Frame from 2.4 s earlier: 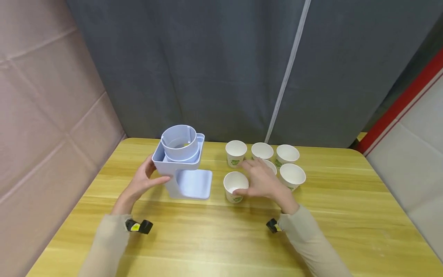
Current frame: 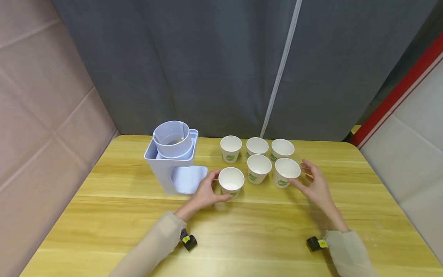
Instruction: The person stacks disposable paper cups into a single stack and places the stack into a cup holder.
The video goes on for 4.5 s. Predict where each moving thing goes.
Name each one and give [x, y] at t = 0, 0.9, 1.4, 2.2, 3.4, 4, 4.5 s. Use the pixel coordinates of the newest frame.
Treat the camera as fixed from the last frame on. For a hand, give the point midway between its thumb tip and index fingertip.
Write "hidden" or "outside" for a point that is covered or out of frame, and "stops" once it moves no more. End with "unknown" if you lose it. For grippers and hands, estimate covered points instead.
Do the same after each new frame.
white paper cup with green logo: [286, 172] [286, 172] [286, 172] [285, 172] [289, 169] [280, 162] [258, 159]
right hand: [298, 172] [296, 173] [292, 174] [288, 172] [292, 168] [283, 163] [260, 160]

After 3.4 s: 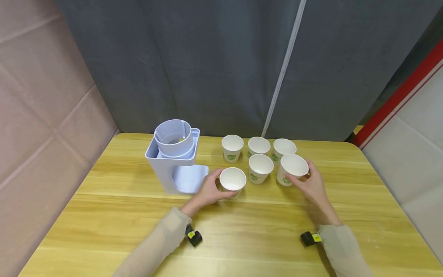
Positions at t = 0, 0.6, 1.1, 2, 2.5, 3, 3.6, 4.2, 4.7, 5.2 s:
white paper cup with green logo: [292, 169] [284, 162] [262, 159] [237, 169] [235, 174] [232, 177] stops
right hand: [294, 168] [285, 163] [262, 160] [236, 170] [234, 175] [233, 178] [233, 179] [233, 180] [239, 178] [254, 172]

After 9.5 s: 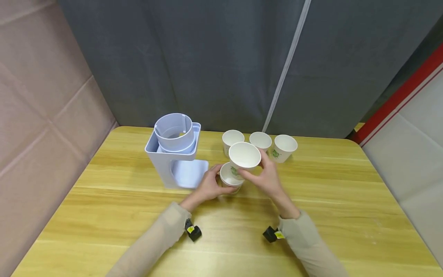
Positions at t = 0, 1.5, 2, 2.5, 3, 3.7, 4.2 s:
white paper cup with green logo: [244, 160] [234, 174] stops
right hand: [244, 160] [234, 172] [235, 171] [255, 163] [279, 159] [297, 158] [295, 152]

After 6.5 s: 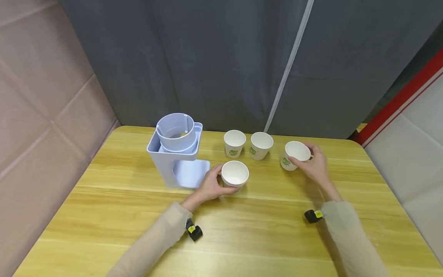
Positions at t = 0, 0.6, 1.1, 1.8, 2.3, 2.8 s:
white paper cup with green logo: [295, 155] [301, 161] [302, 164] [294, 165] [276, 161] [254, 157]
right hand: [299, 152] [304, 159] [305, 162] [297, 163] [280, 159] [255, 155]

